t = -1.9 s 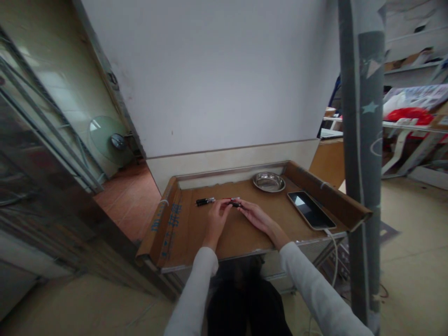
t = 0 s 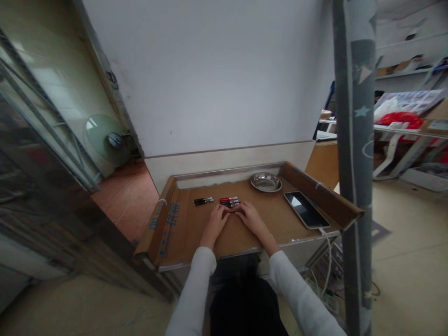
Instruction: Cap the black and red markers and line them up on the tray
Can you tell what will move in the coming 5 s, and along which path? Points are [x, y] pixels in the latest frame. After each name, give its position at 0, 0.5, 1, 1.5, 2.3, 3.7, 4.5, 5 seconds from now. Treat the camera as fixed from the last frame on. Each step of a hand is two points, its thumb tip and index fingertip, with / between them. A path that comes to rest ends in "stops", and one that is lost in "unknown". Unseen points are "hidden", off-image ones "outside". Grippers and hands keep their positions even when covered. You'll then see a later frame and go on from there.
black marker: [204, 203] [204, 203] [204, 203] [205, 203] [230, 203] [234, 212] [228, 212] [233, 213]
left hand: [228, 213]/[230, 212] [226, 210]/[230, 211] [212, 206]/[215, 201] [206, 206]/[205, 206] [226, 205]/[225, 199] [227, 214]/[230, 213] [215, 232]/[218, 230] [226, 206]/[228, 205]
right hand: [237, 212]/[234, 210] [240, 206]/[239, 208] [244, 205]/[240, 205] [244, 205]/[240, 205] [241, 206]/[236, 205] [243, 205]/[244, 204] [235, 218]/[231, 216] [238, 214]/[238, 215]

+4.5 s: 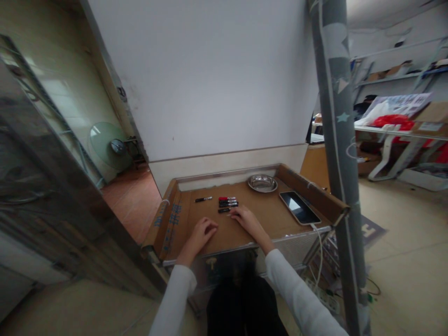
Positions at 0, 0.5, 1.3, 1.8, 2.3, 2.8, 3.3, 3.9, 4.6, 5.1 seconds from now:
black marker: [204, 199] [204, 199] [204, 199] [204, 199] [205, 199] [218, 203] [230, 206] [233, 208] [233, 207] [233, 211]
left hand: [215, 229]/[217, 228] [225, 205]/[227, 204] [226, 211]/[227, 210] [219, 207]/[221, 205] [204, 204]/[202, 200] [215, 208]/[217, 206] [228, 207]/[229, 201] [227, 208]/[229, 203] [225, 209]/[227, 207] [226, 217]/[229, 217]
right hand: [233, 217]/[230, 215] [236, 213]/[236, 214] [236, 209]/[234, 211] [238, 206]/[236, 209] [235, 208]/[233, 211] [242, 200]/[238, 203] [239, 207]/[235, 206] [239, 207]/[235, 206] [240, 208]/[240, 204] [240, 209]/[240, 208]

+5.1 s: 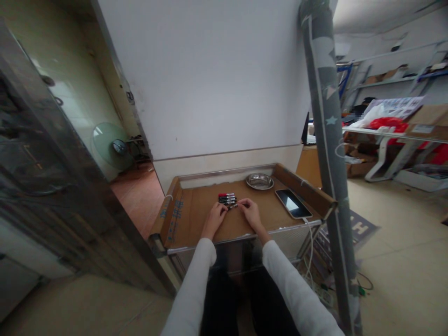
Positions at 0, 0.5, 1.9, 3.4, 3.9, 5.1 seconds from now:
left hand: [225, 211]/[228, 211] [225, 211]/[227, 209] [207, 208]/[207, 203] [223, 212]/[224, 210] [225, 211]/[225, 212] [226, 207]/[227, 207]
right hand: [239, 204]/[239, 203] [230, 212]/[228, 210] [247, 203]/[244, 200] [236, 209]/[235, 209] [234, 208]/[232, 208] [235, 205]/[232, 205]

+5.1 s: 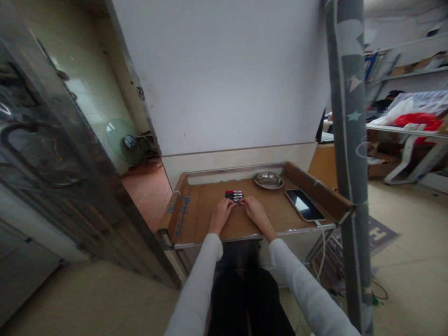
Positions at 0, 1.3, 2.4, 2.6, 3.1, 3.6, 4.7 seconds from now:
black marker: [236, 203] [235, 203] [210, 200] stops
left hand: [234, 205]/[234, 206] [236, 206]/[237, 204] [223, 200]/[225, 198] [230, 202]/[232, 201] [233, 207]/[233, 206] [232, 206]/[232, 207] [234, 204]/[237, 200]

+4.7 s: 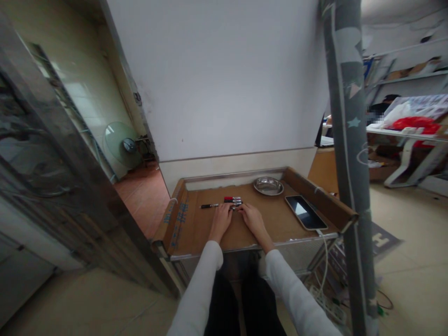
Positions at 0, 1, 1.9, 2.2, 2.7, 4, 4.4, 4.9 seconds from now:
black marker: [234, 207] [235, 210] [224, 207] [210, 208] stops
left hand: [232, 211]/[236, 207] [235, 212]/[235, 210] [226, 208]/[227, 207] [215, 210]/[217, 208] [217, 211]/[222, 206] [231, 208]/[231, 207] [231, 207]/[229, 208] [233, 209]/[232, 212]
right hand: [242, 211]/[239, 210] [242, 210]/[239, 209] [237, 216]/[232, 200] [242, 211]/[237, 205] [246, 210]/[242, 205] [238, 212]/[235, 211] stops

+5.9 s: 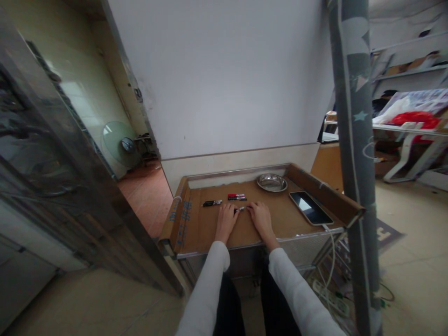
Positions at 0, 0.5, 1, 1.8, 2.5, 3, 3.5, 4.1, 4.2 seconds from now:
black marker: [239, 208] [230, 207] [214, 206] stops
black marker: [237, 199] [237, 199] [237, 199] [237, 199] [237, 199] [237, 199] [238, 197] [238, 205] [244, 208]
left hand: [239, 212]/[239, 211] [232, 209]/[234, 206] [217, 207]/[218, 205] [230, 206]/[232, 200] [238, 206]/[240, 206] [239, 205]/[243, 205] [238, 206]/[242, 197] [242, 209]/[241, 205] [243, 210]/[241, 208]
right hand: [250, 208]/[250, 208] [242, 214]/[238, 198] [249, 206]/[246, 198] [248, 207]/[244, 202] [247, 205]/[246, 205] [245, 206]/[242, 206] [250, 205]/[248, 205] [257, 206]/[254, 206] [256, 206]/[254, 206]

